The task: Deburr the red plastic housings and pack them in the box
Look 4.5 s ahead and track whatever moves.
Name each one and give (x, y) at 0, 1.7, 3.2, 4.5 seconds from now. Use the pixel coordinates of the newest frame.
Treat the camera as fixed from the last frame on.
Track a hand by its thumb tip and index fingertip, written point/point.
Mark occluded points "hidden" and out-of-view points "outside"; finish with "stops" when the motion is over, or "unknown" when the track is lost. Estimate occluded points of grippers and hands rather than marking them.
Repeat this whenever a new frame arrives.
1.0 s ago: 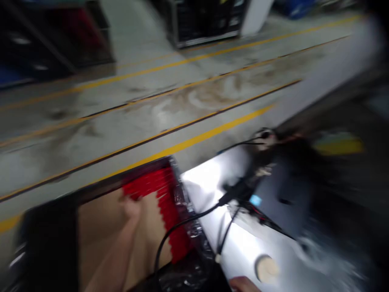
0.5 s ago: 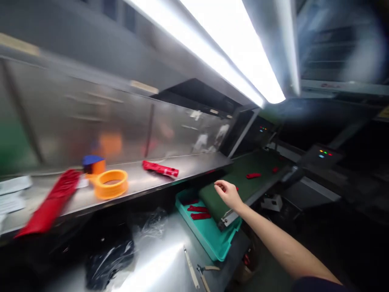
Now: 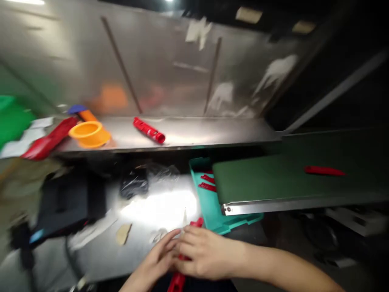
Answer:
red plastic housing: (184, 261) outside outside outside
white cloth: (161, 237) outside outside hidden
right hand: (188, 253)/(183, 250) (115, 291)/(125, 276) (135, 281)/(136, 254) outside

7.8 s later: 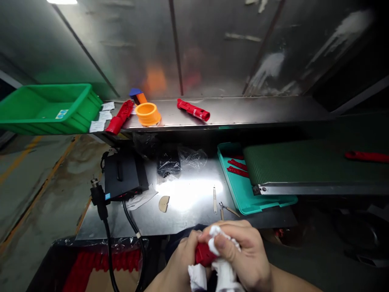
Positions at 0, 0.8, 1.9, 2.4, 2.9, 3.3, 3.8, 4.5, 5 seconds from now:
red plastic housing: (205, 253) (140, 227) (140, 227) (162, 208) (216, 203) (212, 207) (210, 209) (204, 208) (202, 204)
white cloth: (219, 264) (179, 208) stops
small black plastic clip: hidden hidden (174, 188) (180, 210) (232, 202) (231, 208) (215, 234) (210, 233) (207, 221)
left hand: (210, 263)/(205, 254) (145, 213)/(145, 216) (144, 215)/(144, 216) (174, 206)/(167, 197) (232, 206)/(220, 192) (222, 202)/(215, 190) (212, 204)/(216, 195) (205, 205)/(207, 190) (202, 200)/(204, 188)
right hand: (212, 229)/(200, 234) (164, 180)/(166, 176) (171, 187)/(172, 185) (179, 204)/(184, 211) (236, 203)/(229, 202) (236, 213)/(233, 215) (219, 236)/(222, 244) (210, 236)/(216, 239) (209, 220)/(212, 222)

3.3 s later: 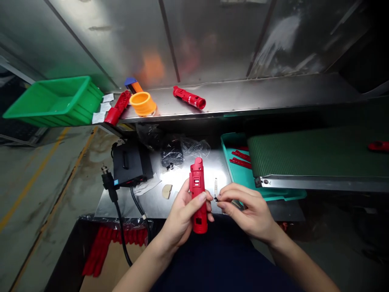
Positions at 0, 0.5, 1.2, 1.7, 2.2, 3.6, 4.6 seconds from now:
red plastic housing: (198, 196) (195, 199) (191, 197) (188, 193) (189, 189) (164, 196) (181, 205)
small black plastic clip: (216, 199) (199, 222) (194, 220) (193, 210) (194, 207) (165, 207) (181, 220)
metal cutting nippers: hidden hidden hidden hidden hidden (213, 203) (197, 220)
left hand: (207, 192)/(205, 180) (195, 193)/(204, 185) (191, 194)/(197, 180) (187, 189)/(194, 177) (194, 208)/(195, 180) (164, 183)/(170, 184) (182, 189)/(187, 192)
right hand: (221, 204)/(218, 206) (202, 224)/(204, 232) (194, 224)/(200, 227) (194, 209)/(198, 211) (205, 211)/(194, 205) (215, 205)/(219, 199) (213, 222)/(207, 219)

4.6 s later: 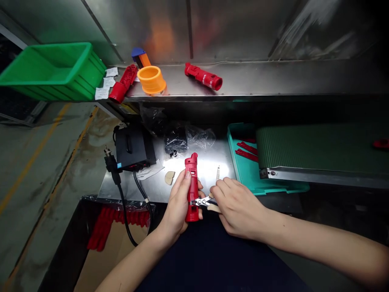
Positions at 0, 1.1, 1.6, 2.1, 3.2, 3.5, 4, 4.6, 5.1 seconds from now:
red plastic housing: (192, 188) (184, 198) (179, 192) (181, 192) (164, 192) (181, 207) (181, 222) (185, 226) (188, 224)
small black plastic clip: (193, 203) (186, 213) (181, 209) (182, 208) (165, 209) (176, 223) hidden hidden hidden
metal cutting nippers: (207, 204) (199, 208) (200, 203) (199, 204) (212, 200) (195, 213) (193, 222) (197, 222) (197, 223)
left hand: (194, 172)/(197, 177) (188, 181)/(190, 182) (176, 175)/(185, 181) (178, 176)/(186, 175) (160, 178)/(170, 179) (181, 186)/(193, 190) (187, 188)/(199, 210) (190, 191)/(203, 210) (191, 189)/(204, 209)
right hand: (222, 207)/(216, 204) (215, 210)/(207, 203) (212, 203)/(210, 201) (211, 204)/(209, 200) (219, 202)/(212, 202) (202, 199)/(188, 186) (198, 206)/(198, 198) (200, 205)/(203, 199) (203, 203)/(203, 200)

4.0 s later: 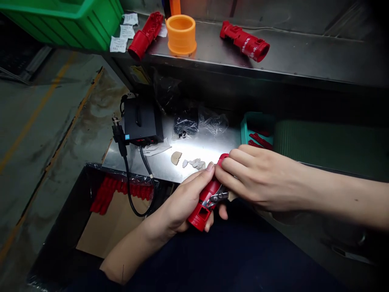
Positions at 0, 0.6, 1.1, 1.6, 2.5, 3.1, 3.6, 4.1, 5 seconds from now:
red plastic housing: (208, 195) (210, 200) (211, 199) (211, 203) (209, 199) (209, 202) (208, 203) (206, 204) (139, 174)
metal cutting nippers: (219, 197) (225, 199) (223, 201) (222, 202) (222, 200) (220, 203) (219, 202) (215, 201) (214, 167)
left hand: (216, 162)/(228, 187) (219, 166)/(228, 187) (217, 164)/(228, 187) (217, 170)/(224, 189) (216, 169)/(226, 198) (218, 169)/(228, 197) (218, 170)/(222, 190) (215, 170)/(220, 189) (150, 169)/(145, 169)
right hand: (228, 182)/(222, 175) (230, 182)/(226, 177) (228, 181)/(226, 178) (228, 185)/(223, 178) (227, 186)/(230, 183) (225, 189)/(222, 182) (226, 186)/(222, 181) (224, 185)/(220, 181) (214, 168)/(219, 166)

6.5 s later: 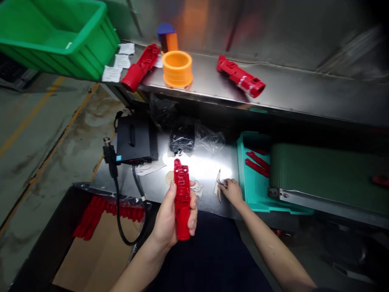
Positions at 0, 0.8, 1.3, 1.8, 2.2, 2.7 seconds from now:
red plastic housing: (182, 200) (193, 206) (249, 245) (262, 291) stops
metal cutting nippers: (222, 186) (236, 193) hidden hidden hidden hidden
slim white utility knife: (217, 182) (250, 189) outside outside outside outside
left hand: (174, 182)/(193, 186) (215, 222)/(208, 184) outside/(289, 225) outside/(301, 267) outside/(300, 272) outside/(303, 275)
right hand: (220, 184)/(223, 181) (243, 166)/(246, 163) outside/(330, 278) outside outside outside

